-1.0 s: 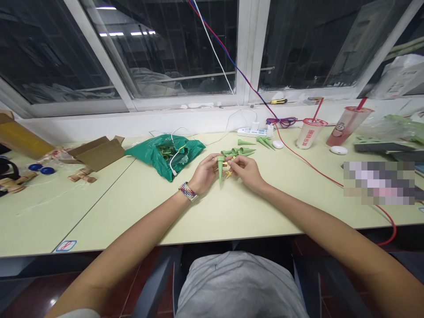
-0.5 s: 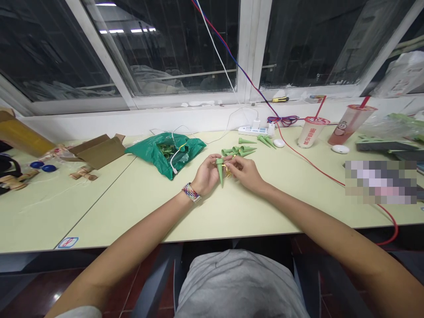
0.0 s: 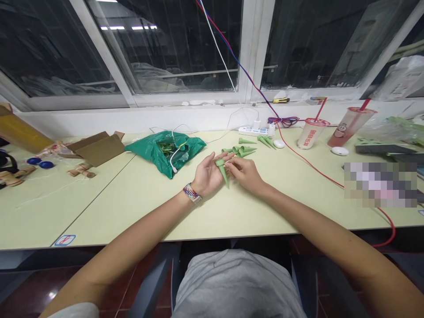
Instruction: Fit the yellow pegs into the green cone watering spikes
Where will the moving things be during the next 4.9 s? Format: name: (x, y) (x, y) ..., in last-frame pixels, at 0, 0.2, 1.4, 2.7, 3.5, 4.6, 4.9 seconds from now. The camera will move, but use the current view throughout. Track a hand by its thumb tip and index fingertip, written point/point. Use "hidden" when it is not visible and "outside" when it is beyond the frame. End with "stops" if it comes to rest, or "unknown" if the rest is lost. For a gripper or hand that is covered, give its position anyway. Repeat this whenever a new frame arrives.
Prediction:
small yellow peg: (225, 164) (225, 165) (226, 168) (224, 155) (223, 156) hidden hidden
small yellow peg: hidden hidden hidden (228, 174) (229, 173) (230, 165) (230, 164)
left hand: (217, 152)/(229, 151) (217, 152)/(228, 151) (226, 158)/(231, 154) (220, 153)/(218, 150) (221, 156)/(218, 154) (229, 165)/(224, 156) (231, 165)/(227, 157)
right hand: (227, 164)/(229, 172) (226, 165)/(228, 172) (228, 166)/(230, 174) (235, 172)/(230, 174) (235, 175)/(232, 176) (230, 165)/(231, 164) (230, 163)/(234, 165)

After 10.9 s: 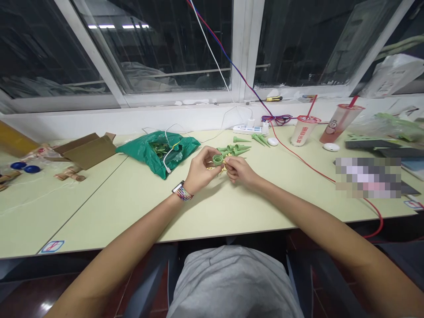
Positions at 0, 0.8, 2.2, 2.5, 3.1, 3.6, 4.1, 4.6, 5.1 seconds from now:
green cone watering spike: (217, 161) (222, 168) (220, 169) (219, 165) (210, 156) (211, 157) (232, 160) stops
small yellow peg: (225, 163) (225, 165) (223, 163) (222, 159) (217, 156) (217, 156) hidden hidden hidden
left hand: (227, 166)/(220, 157) (228, 167)/(227, 164) (228, 168)/(226, 168) (227, 163)/(224, 157) (222, 159)/(214, 149) (223, 159)/(215, 152) (216, 163)/(218, 155) (213, 165)/(219, 160) (212, 166)/(218, 161)
right hand: (224, 158)/(234, 168) (226, 161)/(230, 169) (224, 160)/(232, 169) (223, 160)/(228, 166) (215, 173)/(217, 165) (218, 174)/(219, 167) (254, 152)/(250, 153) (256, 154)/(250, 151) (238, 140)/(239, 138)

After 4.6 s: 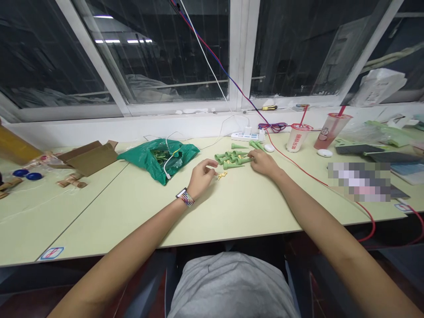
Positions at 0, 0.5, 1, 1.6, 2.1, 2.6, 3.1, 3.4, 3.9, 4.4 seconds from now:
green cone watering spike: (238, 146) (234, 146) (214, 147) (191, 160) (196, 163) (213, 171) (216, 173) (217, 175) (216, 175) (217, 179)
small yellow peg: hidden hidden hidden hidden (206, 183) (221, 166) (221, 165) (222, 167) stops
left hand: (212, 172)/(218, 167) (211, 172)/(217, 168) (212, 159)/(210, 152) (190, 149)/(189, 153) (197, 150)/(196, 150) (216, 163)/(217, 160) (218, 163)/(215, 164) (221, 167)/(216, 168) (219, 164)/(214, 166) (222, 168)/(216, 169)
right hand: (253, 161)/(248, 158) (236, 147)/(237, 145) (221, 153)/(224, 151) (207, 184)/(206, 184) (210, 182)/(206, 185) (223, 165)/(224, 166) (223, 166)/(222, 166) (222, 168)/(222, 169) (222, 168)/(226, 167) (223, 172)/(226, 171)

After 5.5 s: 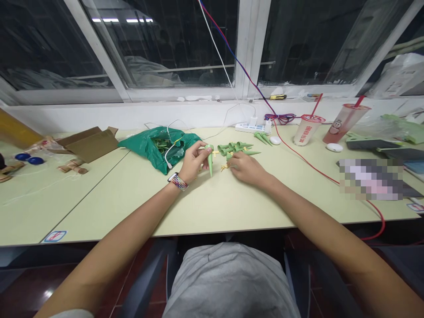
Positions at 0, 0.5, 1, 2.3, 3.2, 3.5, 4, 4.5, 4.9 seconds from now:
green cone watering spike: (210, 160) (214, 163) stops
small yellow peg: (227, 165) (231, 162) (234, 159) (229, 159) (224, 162) stops
left hand: (215, 149)/(209, 152) (220, 153)/(213, 155) (219, 153)/(213, 155) (222, 155)/(216, 156) (226, 164)/(220, 156) (226, 163)/(220, 155) (224, 163)/(219, 157) (228, 166)/(222, 156) (226, 163)/(218, 154)
right hand: (233, 167)/(228, 168) (237, 165)/(234, 168) (236, 160)/(230, 160) (230, 161)/(230, 160) (224, 163)/(225, 164) (226, 162)/(224, 163) (229, 161)/(224, 163) (227, 156)/(234, 171) (225, 162)/(227, 161)

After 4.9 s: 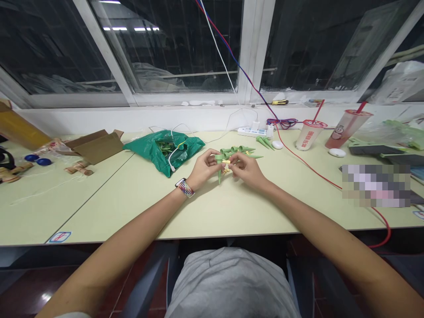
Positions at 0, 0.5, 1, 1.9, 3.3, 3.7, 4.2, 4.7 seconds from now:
right hand: (228, 166)/(230, 164) (229, 167)/(231, 164) (228, 166)/(233, 168) (229, 164)/(234, 173) (230, 167)/(231, 169) (231, 166)/(233, 170) stops

